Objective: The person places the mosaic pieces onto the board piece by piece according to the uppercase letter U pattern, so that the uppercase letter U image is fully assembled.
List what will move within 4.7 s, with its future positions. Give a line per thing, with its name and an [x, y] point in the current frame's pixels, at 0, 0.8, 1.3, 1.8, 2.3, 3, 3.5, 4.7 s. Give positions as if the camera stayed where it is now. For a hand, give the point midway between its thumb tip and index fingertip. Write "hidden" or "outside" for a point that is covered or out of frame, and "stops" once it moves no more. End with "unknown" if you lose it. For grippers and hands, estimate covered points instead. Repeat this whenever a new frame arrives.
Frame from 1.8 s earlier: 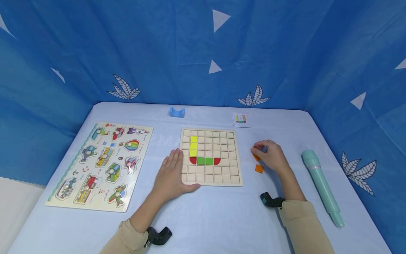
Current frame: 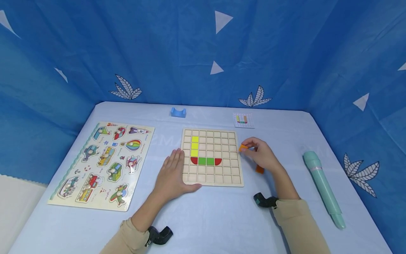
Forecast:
orange square mosaic tile: [244, 148] [222, 150] [220, 150] [219, 151] stops
right hand: [242, 148] [220, 150] [217, 151] [216, 152] [216, 153] [215, 155] [218, 152] [257, 150]

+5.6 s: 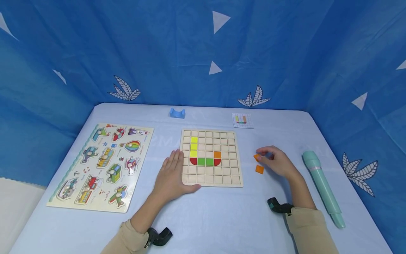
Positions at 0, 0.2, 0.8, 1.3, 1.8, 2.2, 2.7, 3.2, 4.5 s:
orange square mosaic tile: [258, 157] [258, 157] [259, 157] [257, 153] [246, 148] [234, 146] [222, 145] [220, 145] [217, 146]
right hand: [258, 156] [256, 158] [259, 159] [256, 155] [244, 149] [232, 146] [220, 145] [218, 145] [215, 146]

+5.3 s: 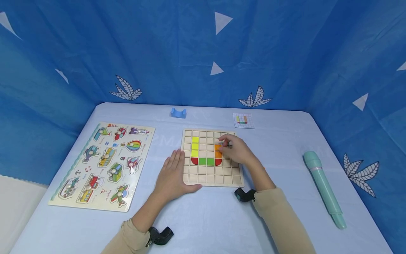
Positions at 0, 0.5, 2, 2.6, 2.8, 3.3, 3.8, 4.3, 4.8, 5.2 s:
orange square mosaic tile: [261, 170] [261, 170] [261, 170] [261, 169] [261, 168] [262, 168] [257, 156] [246, 146] [231, 138] [223, 137]
right hand: [219, 145] [234, 149] [260, 164] [260, 168] [260, 169] [260, 171] [256, 159] [244, 147] [229, 139] [221, 138]

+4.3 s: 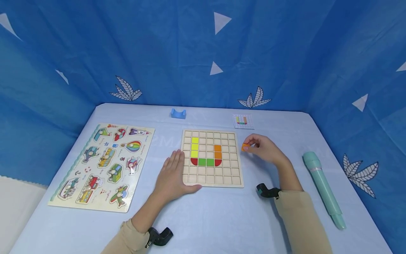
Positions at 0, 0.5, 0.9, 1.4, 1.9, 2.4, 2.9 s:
orange square mosaic tile: [246, 146] [231, 139] [223, 138] [220, 138] [218, 140] [218, 140] hidden
right hand: [244, 147] [229, 140] [221, 138] [217, 139] stops

